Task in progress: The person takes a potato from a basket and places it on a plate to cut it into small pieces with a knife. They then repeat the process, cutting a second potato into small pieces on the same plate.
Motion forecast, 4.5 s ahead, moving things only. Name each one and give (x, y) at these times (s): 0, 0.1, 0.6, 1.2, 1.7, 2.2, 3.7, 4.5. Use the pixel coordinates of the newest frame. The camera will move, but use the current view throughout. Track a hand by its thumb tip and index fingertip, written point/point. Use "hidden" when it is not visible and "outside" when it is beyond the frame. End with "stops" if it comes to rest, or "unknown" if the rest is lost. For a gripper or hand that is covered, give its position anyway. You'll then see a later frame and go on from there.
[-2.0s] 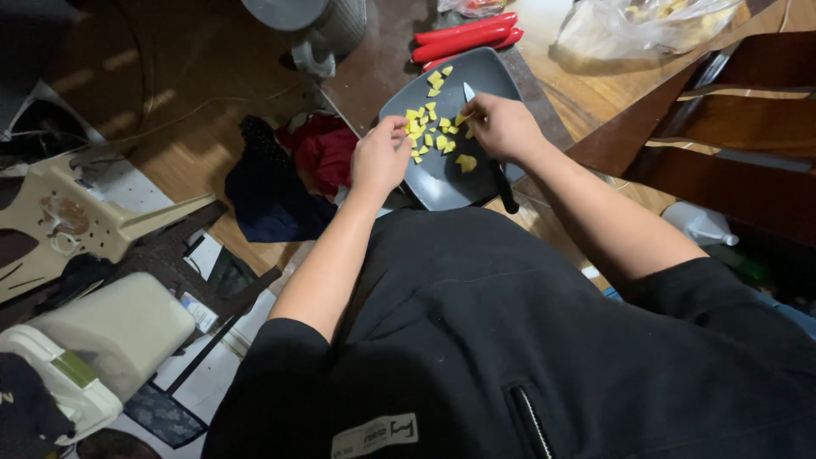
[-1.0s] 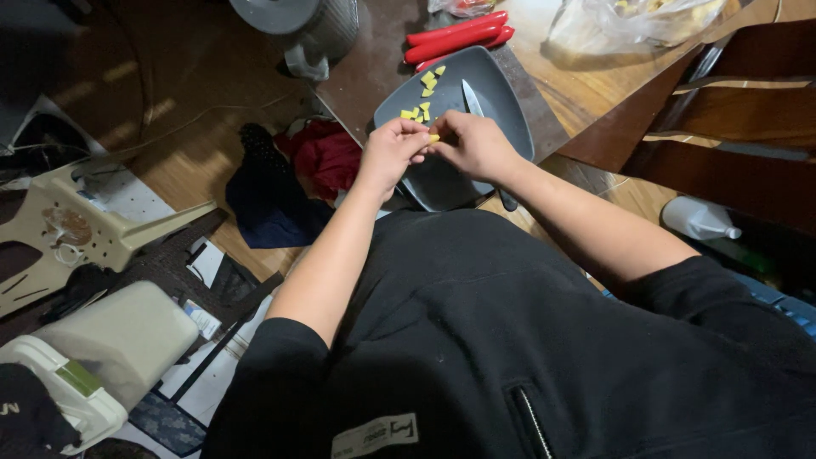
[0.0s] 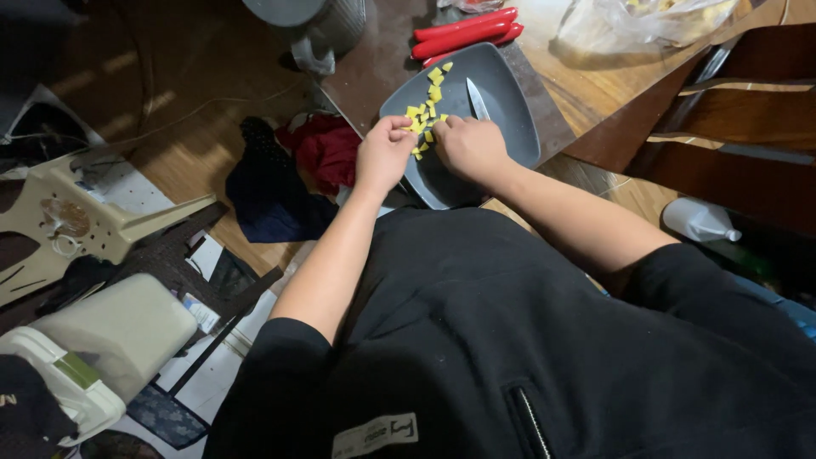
small partly cut potato chunk: (466, 158) (466, 158) (466, 158) (456, 153) (447, 148) (446, 140) (443, 130) hidden
left hand: (415, 136)/(408, 122) (414, 138)/(408, 127) (435, 149)/(433, 125) (418, 140)/(408, 137) (435, 152)/(436, 136) (434, 146)/(433, 140) (431, 133)/(431, 119) (413, 141)/(411, 125)
right hand: (440, 142)/(446, 137) (441, 142)/(445, 138) (443, 140)/(440, 136) (458, 168)/(459, 162) (446, 160)/(449, 142) (446, 153)/(450, 131) (442, 143)/(444, 114) (458, 150)/(443, 118)

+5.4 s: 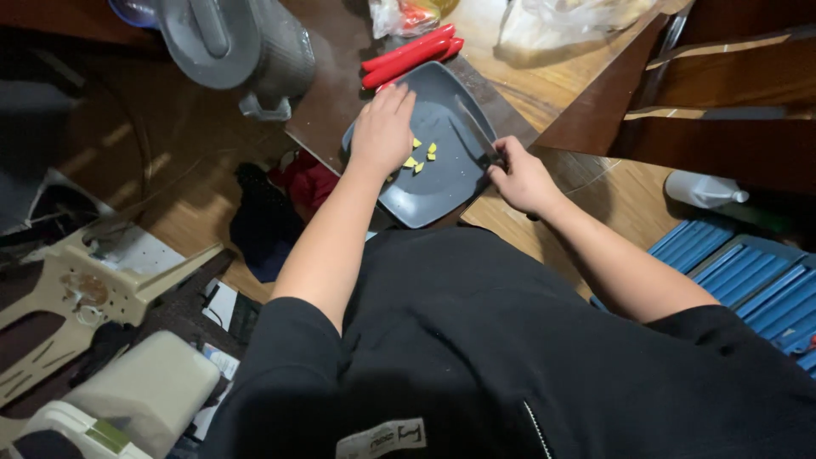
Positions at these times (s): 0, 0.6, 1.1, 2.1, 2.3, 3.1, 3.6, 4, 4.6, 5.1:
black-handled kitchen knife: (493, 153) (495, 153) (495, 153) (502, 147) (501, 147) (484, 134) (474, 136) (469, 135) (467, 139) (468, 142)
diced potato pieces: (405, 147) (405, 153) (390, 140) (380, 85) stops
peeled potato: hidden hidden hidden outside outside (444, 114) (441, 109) (444, 108) (444, 110) (444, 116)
left hand: (404, 124)/(411, 94) (424, 164)/(424, 155) (421, 178)/(417, 170) outside outside (442, 137)/(435, 106) (443, 129)/(436, 113) (441, 127)/(439, 115) (437, 120)/(454, 86) (437, 128)/(446, 113)
right hand: (490, 169)/(497, 147) (491, 165)/(495, 144) (497, 165)/(495, 144) (507, 154)/(503, 135) (502, 157)/(500, 136) (496, 172)/(485, 122) (488, 172)/(474, 123) (484, 175)/(468, 126) (489, 178)/(463, 134) (502, 171)/(461, 138)

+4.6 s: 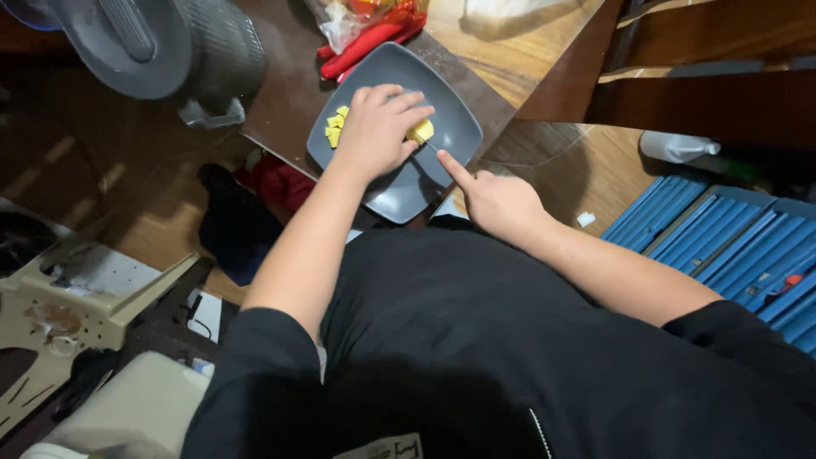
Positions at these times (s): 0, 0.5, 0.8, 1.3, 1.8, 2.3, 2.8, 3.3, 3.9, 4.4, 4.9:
black-handled kitchen knife: (446, 159) (447, 161) (448, 161) (444, 160) (438, 160) (440, 163) (442, 162) (453, 160) (451, 164) (449, 166) (438, 177)
peeled potato: (420, 130) (419, 133) (420, 134) (419, 134) (420, 138) (417, 137) (399, 147) (400, 144) (400, 141) (391, 159) (393, 162)
left hand: (413, 141)/(428, 105) (413, 146)/(421, 130) (413, 148)/(422, 131) (411, 149)/(420, 131) (412, 148)/(422, 130) (409, 151)/(421, 132) (407, 168)/(392, 123) (393, 156)/(398, 149) (402, 155)/(400, 133) (389, 169)/(391, 148) (410, 170)/(389, 152)
right hand: (472, 196)/(442, 154) (484, 187)/(440, 157) (483, 189)/(441, 155) (472, 190)/(434, 152) (463, 185)/(430, 146) (467, 189)/(433, 154) (458, 187)/(439, 150) (469, 192)/(453, 146) (468, 195)/(450, 150) (466, 198)/(448, 151) (456, 207)/(434, 162)

